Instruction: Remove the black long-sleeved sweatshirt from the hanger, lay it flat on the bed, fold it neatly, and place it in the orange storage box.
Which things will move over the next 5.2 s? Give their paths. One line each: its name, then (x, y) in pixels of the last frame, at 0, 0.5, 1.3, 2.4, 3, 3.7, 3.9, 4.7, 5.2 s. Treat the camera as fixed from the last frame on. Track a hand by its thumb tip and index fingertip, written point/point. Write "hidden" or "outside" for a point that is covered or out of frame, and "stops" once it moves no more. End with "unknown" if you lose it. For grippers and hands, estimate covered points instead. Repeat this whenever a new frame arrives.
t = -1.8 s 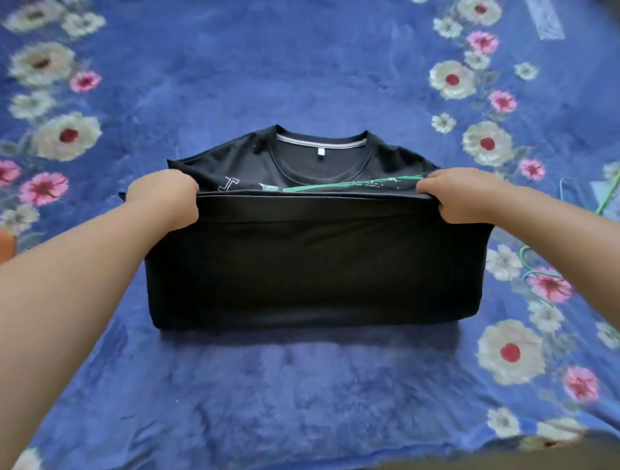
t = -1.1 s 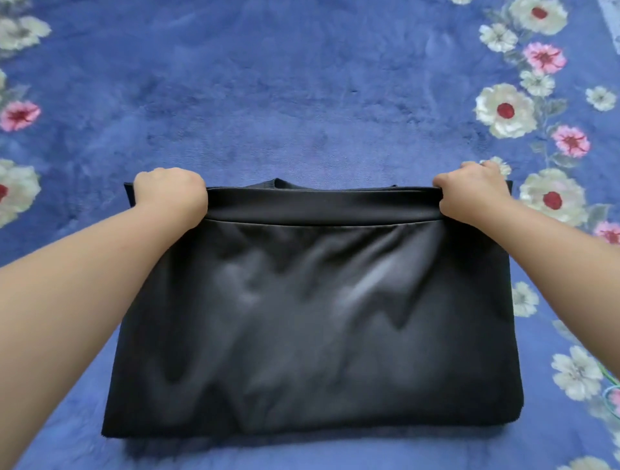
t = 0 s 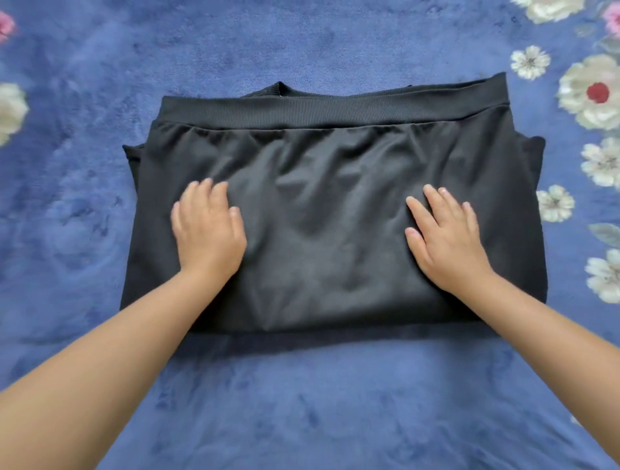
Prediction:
black long-sleeved sweatshirt: (334, 213) (330, 223) (329, 202) (436, 245) (370, 239) (222, 211) (224, 204) (221, 216) (224, 214)
left hand: (230, 206)/(217, 186) (109, 291)/(119, 323) (239, 286)/(232, 260) (493, 145)/(504, 135) (397, 106)/(410, 95) (88, 132)/(138, 120) (75, 132)/(139, 120) (135, 255)/(180, 255) (126, 291)/(136, 294)
right hand: (407, 229)/(412, 208) (392, 282)/(405, 249) (529, 260)/(537, 288) (513, 290)/(498, 279) (499, 334)/(490, 334) (161, 328)/(148, 336) (142, 304)/(139, 313) (355, 264)/(286, 234) (366, 288)/(289, 276)

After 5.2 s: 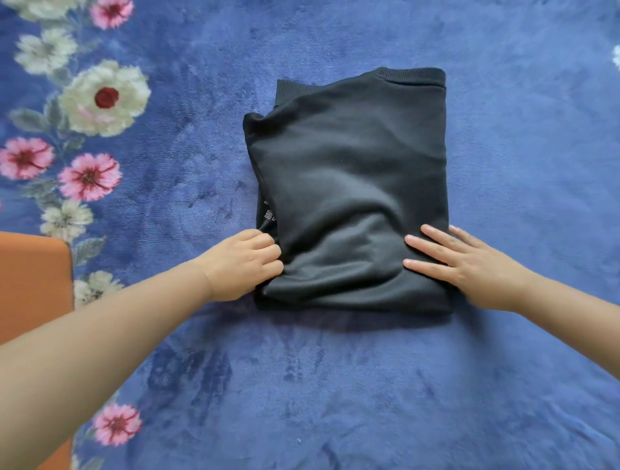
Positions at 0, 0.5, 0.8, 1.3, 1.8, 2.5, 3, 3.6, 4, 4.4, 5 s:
black long-sleeved sweatshirt: (354, 194) (353, 191) (345, 192) (349, 187) (350, 190) (357, 171) (359, 172) (354, 182) (356, 181) (365, 225) (223, 294)
left hand: (258, 265)/(262, 268) (272, 177)/(276, 196) (266, 176)/(260, 190) (278, 218)/(320, 218) (265, 193)/(306, 185) (296, 202)/(297, 190) (269, 108)/(268, 138) (271, 132)/(249, 148) (307, 176)/(296, 175) (311, 230)/(297, 199) (26, 367)/(43, 331)
right hand: (472, 265)/(402, 253) (462, 264)/(403, 265) (457, 275)/(399, 270) (439, 211)/(396, 210) (409, 236)/(390, 210) (438, 167)/(431, 189) (429, 104)/(435, 128) (425, 120)/(443, 147) (420, 164)/(405, 184) (460, 233)/(417, 229) (382, 220)/(351, 245)

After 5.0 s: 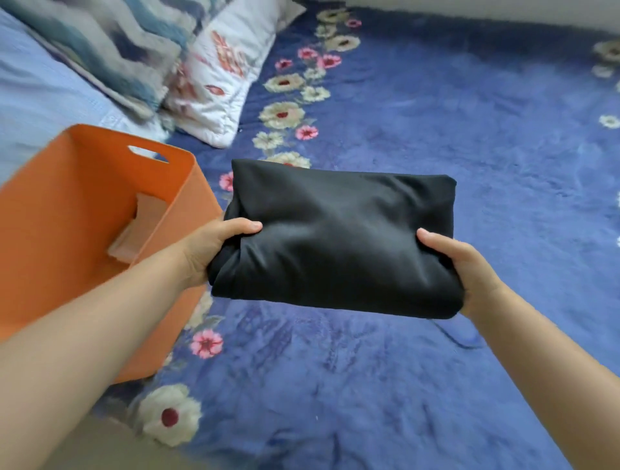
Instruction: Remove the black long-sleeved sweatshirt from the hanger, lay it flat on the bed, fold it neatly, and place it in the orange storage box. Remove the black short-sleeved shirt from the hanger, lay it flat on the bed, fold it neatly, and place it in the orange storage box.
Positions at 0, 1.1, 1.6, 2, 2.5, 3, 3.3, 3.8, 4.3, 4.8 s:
black long-sleeved sweatshirt: (339, 240) (60, 260) (113, 307) (126, 317) (109, 316) (132, 314) (134, 317) (134, 317) hidden hidden
left hand: (272, 233)/(276, 226) outside (52, 280)/(55, 259) (74, 291)/(75, 276) (71, 300)/(112, 266) (72, 306)/(94, 267) (78, 308)/(100, 270) (21, 273)/(46, 264) outside/(40, 115) unknown
right hand: (413, 230)/(397, 236) (91, 263)/(106, 259) unknown

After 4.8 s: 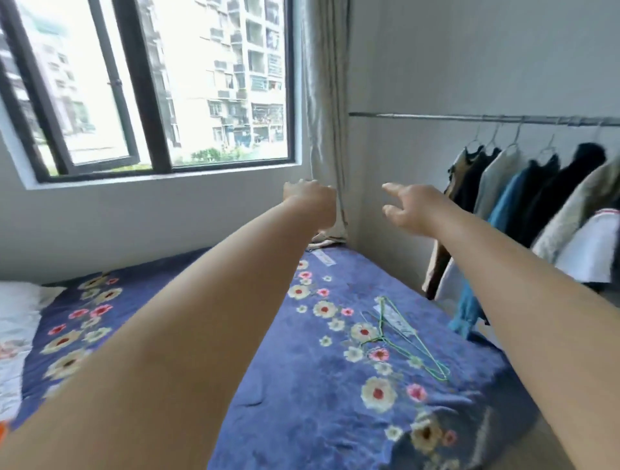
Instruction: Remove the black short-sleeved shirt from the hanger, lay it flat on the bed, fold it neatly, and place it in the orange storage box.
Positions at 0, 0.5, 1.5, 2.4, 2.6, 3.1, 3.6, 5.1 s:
black T-shirt with gray square print: hidden outside outside outside outside outside (589, 234) (417, 199)
turquoise clothes hanger: hidden outside outside outside outside outside outside (464, 130)
left hand: (320, 205)/(326, 194) (515, 151)/(515, 148) outside outside outside outside (577, 162)/(578, 172) (417, 131)/(411, 138)
right hand: (381, 203)/(380, 177) (595, 153)/(589, 147) outside outside outside outside (596, 133)/(604, 148) (423, 135)/(427, 141)

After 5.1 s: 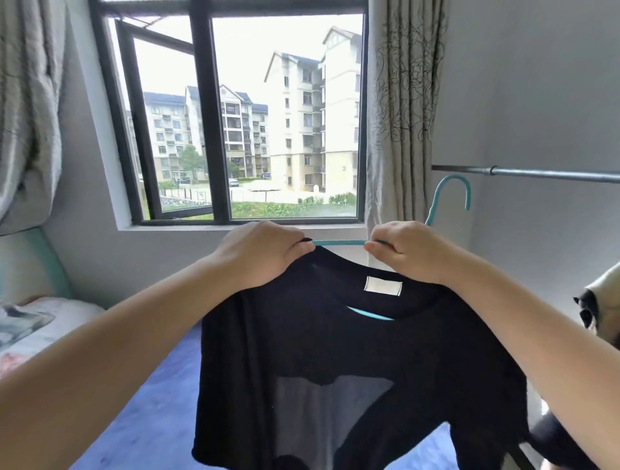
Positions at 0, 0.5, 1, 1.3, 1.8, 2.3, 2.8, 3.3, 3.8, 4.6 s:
black T-shirt with gray square print: (334, 383) (352, 384) (332, 380) (286, 408) (255, 412) (287, 460) outside (233, 390) (260, 368) (272, 413)
turquoise clothes hanger: (402, 257) (390, 247) (393, 268) (371, 273) (404, 351) outside outside stops
left hand: (316, 236)/(294, 253) (285, 198)/(279, 217) (280, 213)/(288, 230) (290, 272)/(286, 291) (261, 273)/(262, 289) (270, 343)/(270, 359) (269, 377)/(267, 392) (216, 262)/(220, 280) (176, 195)/(184, 212) (212, 307)/(217, 295)
right hand: (359, 241)/(373, 254) (397, 233)/(416, 257) (416, 236)/(410, 260) (393, 226)/(385, 249) (430, 304)/(415, 311) outside outside/(329, 462) (262, 395)/(253, 362) (293, 329)/(283, 330) (373, 301)/(374, 307)

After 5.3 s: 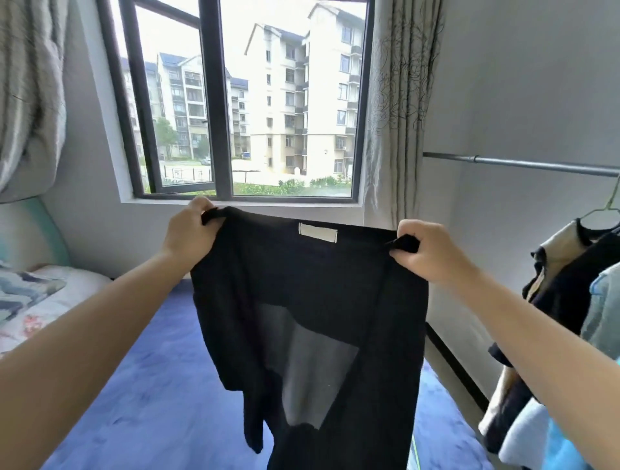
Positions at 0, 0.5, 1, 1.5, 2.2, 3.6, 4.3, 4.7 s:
black T-shirt with gray square print: (310, 354) outside outside outside outside (174, 454) (178, 449) (181, 435)
left hand: (222, 210)/(218, 211) (154, 342)/(96, 360) outside/(5, 330) outside (10, 408)/outside (157, 384)/(152, 372) (165, 376)/(164, 374) (162, 370)/(161, 368)
right hand: (391, 251)/(403, 251) (378, 311)/(369, 284) (300, 335)/(295, 323) (184, 469)/outside (212, 392)/(215, 396) (241, 378)/(253, 367) (236, 370)/(243, 365) (235, 363)/(238, 362)

